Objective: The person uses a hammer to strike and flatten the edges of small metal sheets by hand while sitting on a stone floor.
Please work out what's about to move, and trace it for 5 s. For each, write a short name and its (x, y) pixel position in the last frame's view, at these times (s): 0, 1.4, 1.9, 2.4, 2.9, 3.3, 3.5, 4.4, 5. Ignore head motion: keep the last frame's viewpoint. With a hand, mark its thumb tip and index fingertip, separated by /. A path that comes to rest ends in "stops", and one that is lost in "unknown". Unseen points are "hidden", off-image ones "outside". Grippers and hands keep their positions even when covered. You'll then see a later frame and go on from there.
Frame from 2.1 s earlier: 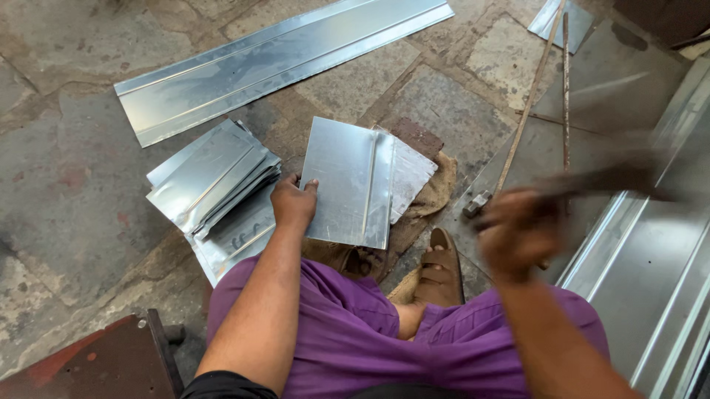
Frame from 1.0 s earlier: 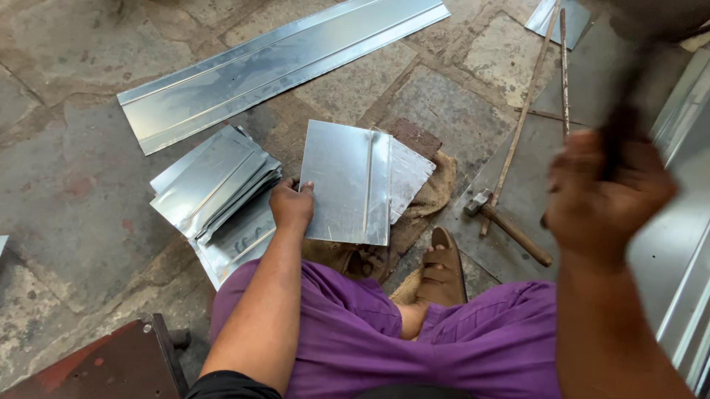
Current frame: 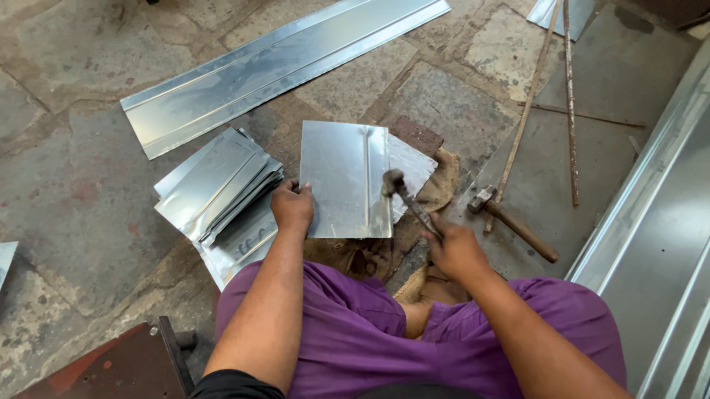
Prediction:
ball-peen hammer with dark handle: (408, 202) (419, 186) (500, 190) (647, 165) (527, 100) (409, 202) (441, 146) (644, 177) (636, 98)
small ridged metal sheet: (345, 180) (339, 179) (339, 174) (338, 176) (333, 174) stops
right hand: (430, 222)/(432, 199) (431, 227)/(434, 206) (461, 207)/(462, 207) (609, 182)/(612, 158) (515, 178)/(525, 166) (431, 225)/(435, 204) (456, 194)/(467, 171) (560, 184)/(547, 189) (559, 170)/(572, 144)

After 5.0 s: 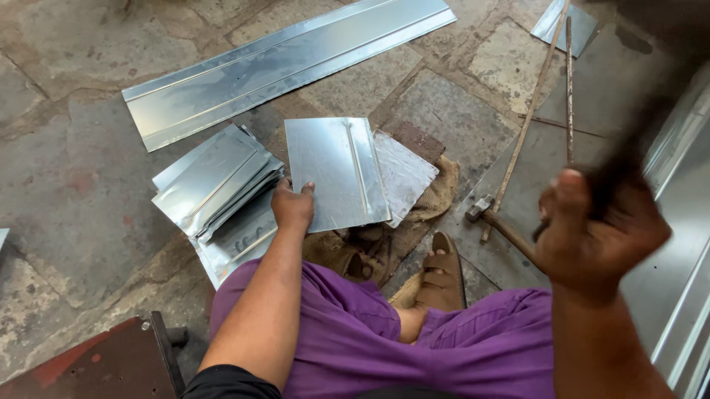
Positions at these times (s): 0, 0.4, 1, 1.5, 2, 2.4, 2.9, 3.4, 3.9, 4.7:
ball-peen hammer with dark handle: (643, 122) (419, 203) (416, 219) (555, 219) (549, 171) (430, 218) (432, 224) (559, 144) (427, 175) (459, 128)
small ridged metal sheet: (336, 174) (336, 176) (337, 173) (337, 173) (336, 173) (334, 169) (340, 177) (366, 205) stops
left hand: (310, 183)/(298, 181) (310, 183)/(298, 181) (309, 183)/(299, 181) (308, 183)/(298, 182) (307, 182)/(298, 179) (306, 182)/(297, 179) (307, 183)/(293, 180) (337, 196)/(320, 193) stops
right hand: (565, 187)/(578, 163) (437, 240)/(444, 214) (429, 252)/(436, 227) (484, 237)/(494, 220) (507, 237)/(518, 218) (446, 265)/(452, 238) (442, 266)/(446, 251) (535, 213)/(548, 192) (436, 201)/(441, 178) (467, 181)/(479, 161)

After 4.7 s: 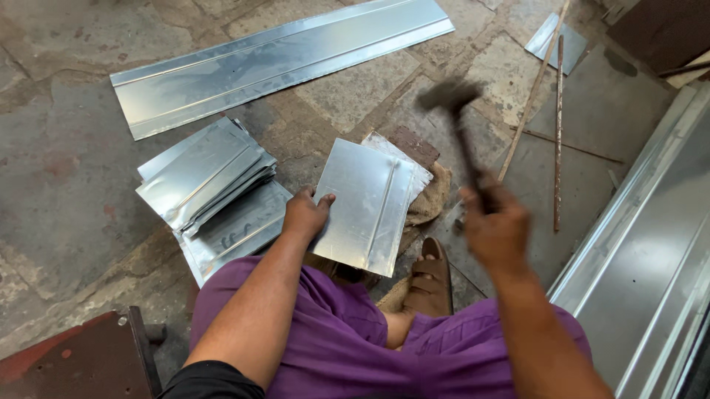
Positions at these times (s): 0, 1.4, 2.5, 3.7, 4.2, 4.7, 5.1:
ball-peen hammer with dark handle: (463, 139) (532, 106) (419, 189) (438, 202) (623, 159) (515, 123) (404, 214)
small ridged metal sheet: (363, 206) (367, 197) (367, 190) (367, 187) (364, 182) (359, 177) (356, 178)
right hand: (467, 192)/(480, 172) (508, 179)/(522, 167) (430, 227)/(440, 204) (437, 237)/(444, 214) (534, 212)/(554, 192) (500, 205)/(514, 188) (428, 248)/(430, 220)

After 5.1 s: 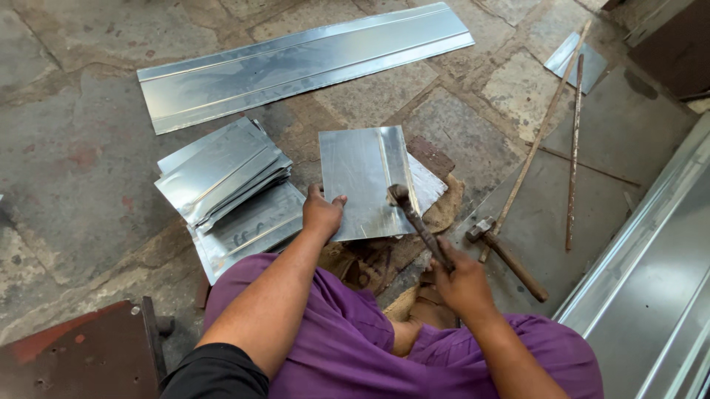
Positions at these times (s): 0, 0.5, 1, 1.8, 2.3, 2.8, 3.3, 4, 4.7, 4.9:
ball-peen hammer with dark handle: (415, 219) (493, 212) (429, 237) (475, 285) (466, 286) (504, 226) (556, 150) (447, 165) (428, 175) (511, 105)
small ridged metal sheet: (367, 183) (367, 181) (360, 182) (408, 194) (377, 195) (375, 207) stops
left hand: (343, 196)/(323, 187) (341, 194)/(322, 185) (337, 196)/(319, 187) (351, 187)/(354, 181) (368, 229)/(347, 222) (360, 224)/(316, 192) (367, 223)/(323, 187) (369, 220)/(327, 184) (368, 219)/(322, 189) (368, 220)/(322, 189)
right hand: (438, 254)/(441, 226) (466, 251)/(473, 240) (442, 283)/(446, 263) (464, 292)/(473, 305) (458, 290)/(467, 302) (498, 288)/(506, 286) (505, 197)/(508, 195) (449, 201)/(456, 177) (447, 208)/(452, 185) (501, 162)/(536, 132)

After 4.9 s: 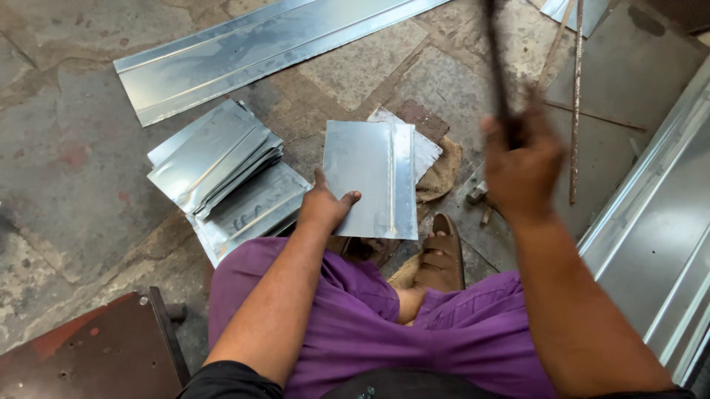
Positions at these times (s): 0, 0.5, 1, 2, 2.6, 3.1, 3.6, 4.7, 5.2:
ball-peen hammer with dark handle: (496, 61) (442, 122) (416, 154) (633, 117) (466, 87) (420, 162) (531, 153) (618, 73) (429, 144)
small ridged metal sheet: (371, 180) (372, 179) (373, 171) (370, 170) (371, 168) (372, 165) (373, 164) (369, 159) (364, 157)
left hand: (359, 195)/(310, 167) (359, 193)/(311, 168) (360, 188)/(315, 169) (361, 185)/(323, 179) (359, 181)/(324, 176) (355, 178)/(329, 176) (352, 179)/(329, 172) (338, 170)/(325, 172) (337, 169)/(319, 170)
right hand: (488, 124)/(523, 89) (461, 166)/(471, 139) (434, 198)/(437, 179) (564, 142)/(571, 134) (468, 137)/(491, 105) (429, 190)/(436, 166) (481, 163)/(487, 160) (576, 130)/(590, 99) (444, 186)/(457, 157)

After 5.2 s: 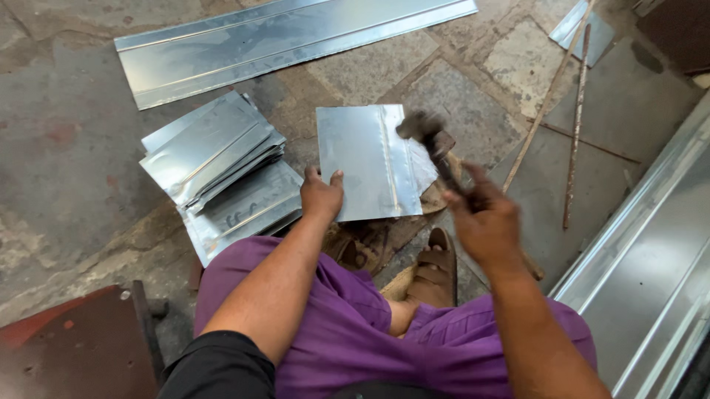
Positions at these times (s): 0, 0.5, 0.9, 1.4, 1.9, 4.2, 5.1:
ball-peen hammer with dark handle: (436, 155) (411, 191) (591, 151) (494, 155) (446, 179) hidden (420, 248)
small ridged metal sheet: (205, 146) (205, 146) (205, 146) (205, 146) (205, 146) (205, 146) (178, 137)
left hand: (339, 172)/(320, 171) (341, 172)/(319, 170) (342, 170)/(318, 169) (342, 171)/(321, 170) (339, 168)/(320, 168) (127, 201)/(136, 206) (176, 177)/(179, 179)
right hand: (448, 198)/(463, 170) (422, 215)/(428, 190) (543, 203)/(540, 173) (517, 193)/(517, 169) (458, 217)/(463, 202) unknown

